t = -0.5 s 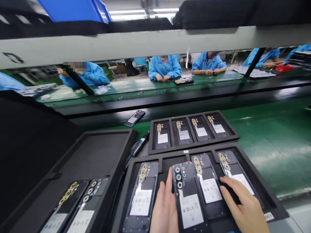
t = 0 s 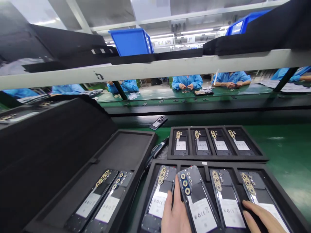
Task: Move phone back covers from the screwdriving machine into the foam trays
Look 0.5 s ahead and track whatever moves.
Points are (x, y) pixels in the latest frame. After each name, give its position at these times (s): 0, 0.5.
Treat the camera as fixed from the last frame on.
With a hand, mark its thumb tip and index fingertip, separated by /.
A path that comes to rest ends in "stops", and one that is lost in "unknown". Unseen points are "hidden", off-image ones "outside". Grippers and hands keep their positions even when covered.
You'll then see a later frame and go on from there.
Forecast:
left hand: (171, 188)/(181, 174) (161, 189)/(179, 172)

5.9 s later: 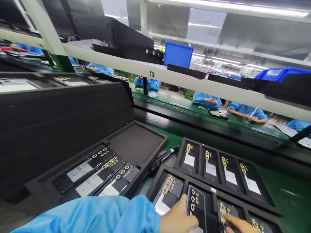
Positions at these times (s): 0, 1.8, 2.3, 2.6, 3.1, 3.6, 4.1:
dark phone back cover with white label: (196, 208) hidden hidden (192, 192) stops
corded electric screwdriver: (164, 157) (172, 137) (178, 135) (208, 136) (245, 183) (244, 186) (242, 184)

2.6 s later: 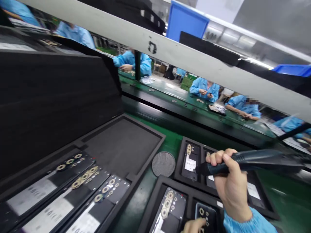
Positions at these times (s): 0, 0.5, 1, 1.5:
corded electric screwdriver: (248, 162) outside outside outside
right hand: (223, 154)/(228, 158) (290, 231)/outside outside outside

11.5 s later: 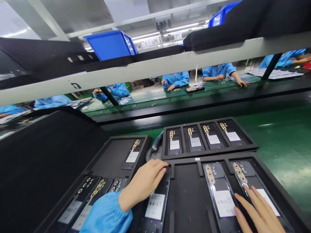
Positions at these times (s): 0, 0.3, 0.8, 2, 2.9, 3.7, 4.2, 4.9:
left hand: (165, 171)/(170, 169) (172, 186)/(171, 190) (199, 180)/(201, 172) (237, 212)/(246, 219) (245, 218)/(238, 223) (235, 208)/(245, 217) (213, 179)/(212, 173) (221, 191)/(221, 175)
right hand: (238, 214)/(236, 196) (236, 210)/(235, 196) (253, 215)/(237, 192) (252, 216)/(242, 197) (251, 219)/(241, 196) (246, 211)/(241, 195) (247, 210)/(240, 192) (243, 206)/(240, 192)

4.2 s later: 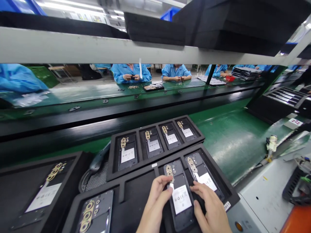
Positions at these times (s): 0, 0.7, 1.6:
left hand: (168, 185)/(168, 179) (176, 194)/(177, 176) (176, 185)/(174, 169)

